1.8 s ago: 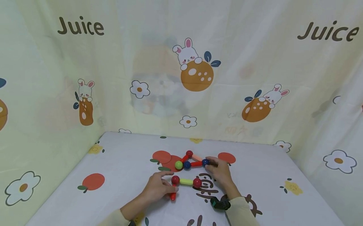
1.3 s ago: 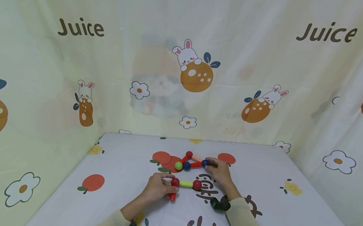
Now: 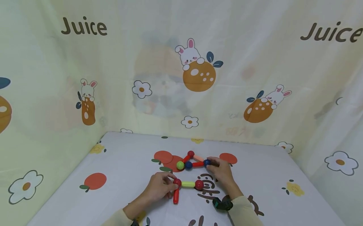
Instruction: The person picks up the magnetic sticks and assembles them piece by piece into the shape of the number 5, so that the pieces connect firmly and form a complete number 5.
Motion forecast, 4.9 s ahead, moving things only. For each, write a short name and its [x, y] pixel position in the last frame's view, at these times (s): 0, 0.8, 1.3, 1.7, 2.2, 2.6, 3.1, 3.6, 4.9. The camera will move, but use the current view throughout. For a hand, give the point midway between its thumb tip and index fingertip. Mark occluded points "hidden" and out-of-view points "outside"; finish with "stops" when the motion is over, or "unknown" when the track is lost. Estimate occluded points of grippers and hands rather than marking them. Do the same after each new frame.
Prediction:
right hand: [212, 160] [211, 159] [207, 158] [199, 157] [190, 161] [185, 164] [185, 166] [185, 167] [190, 164]

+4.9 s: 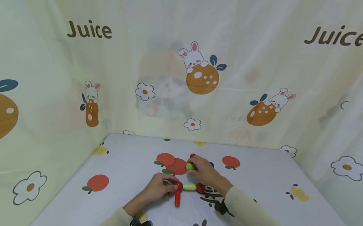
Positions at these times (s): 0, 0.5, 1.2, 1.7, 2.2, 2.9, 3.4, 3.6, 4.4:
light green magnetic ball: [190, 166] [191, 175] [186, 193] [183, 203] [179, 205] [176, 206] stops
right hand: [193, 167] [194, 174] [191, 192] [187, 202] [184, 203] [183, 204] [184, 202] [185, 198] [194, 180]

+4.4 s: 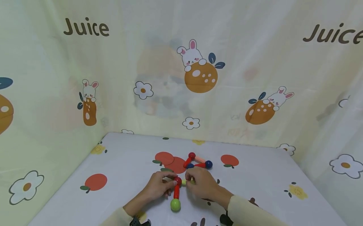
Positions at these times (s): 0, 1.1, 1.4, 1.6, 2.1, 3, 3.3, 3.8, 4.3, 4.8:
red magnetic stick: [187, 162] [186, 163] [186, 163] [186, 163] [187, 164] [189, 157] [191, 156] [194, 155] [198, 158] [197, 168]
right hand: [193, 179] [192, 158] [193, 160] [193, 160] [194, 161] [195, 158] [197, 157] [198, 154] [202, 157] [201, 167]

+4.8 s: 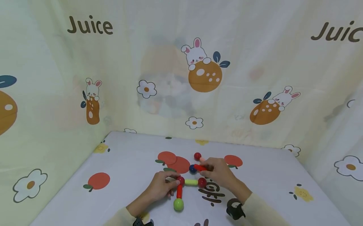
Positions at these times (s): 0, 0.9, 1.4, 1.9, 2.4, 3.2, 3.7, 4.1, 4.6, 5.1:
red magnetic stick: [200, 168] [193, 196] [190, 201] stops
right hand: [205, 167] [197, 195] [195, 201] [195, 198] [198, 182] [198, 165] [196, 168] [196, 168] [196, 167] [196, 165]

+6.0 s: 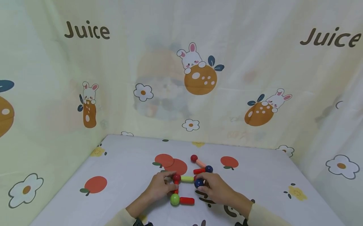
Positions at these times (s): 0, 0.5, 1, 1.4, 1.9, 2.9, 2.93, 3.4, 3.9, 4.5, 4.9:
dark blue magnetic ball: [199, 183] [198, 193] [199, 200] stops
right hand: [201, 183] [200, 192] [202, 198] [201, 197] [202, 197] [201, 172] [201, 171] [203, 166] [203, 169] [205, 166] [206, 165]

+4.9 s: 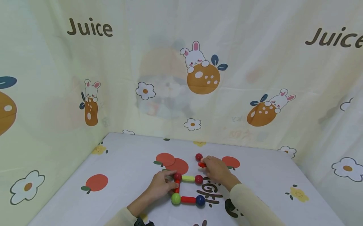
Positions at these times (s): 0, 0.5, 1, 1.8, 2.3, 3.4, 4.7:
light green magnetic ball: [176, 199] [176, 199] [176, 199] [176, 199] [176, 199] [177, 192] [177, 190]
red magnetic stick: [188, 200] [188, 200] [188, 200] [188, 200] [188, 200] [188, 193] [188, 192]
dark blue magnetic ball: [200, 200] [200, 200] [200, 200] [200, 200] [200, 201] [199, 193] [199, 192]
red magnetic stick: [202, 164] [202, 165] [203, 165] [210, 172] [207, 195] [201, 207] [201, 206]
right hand: [208, 165] [208, 166] [208, 166] [213, 173] [209, 193] [204, 205] [215, 168]

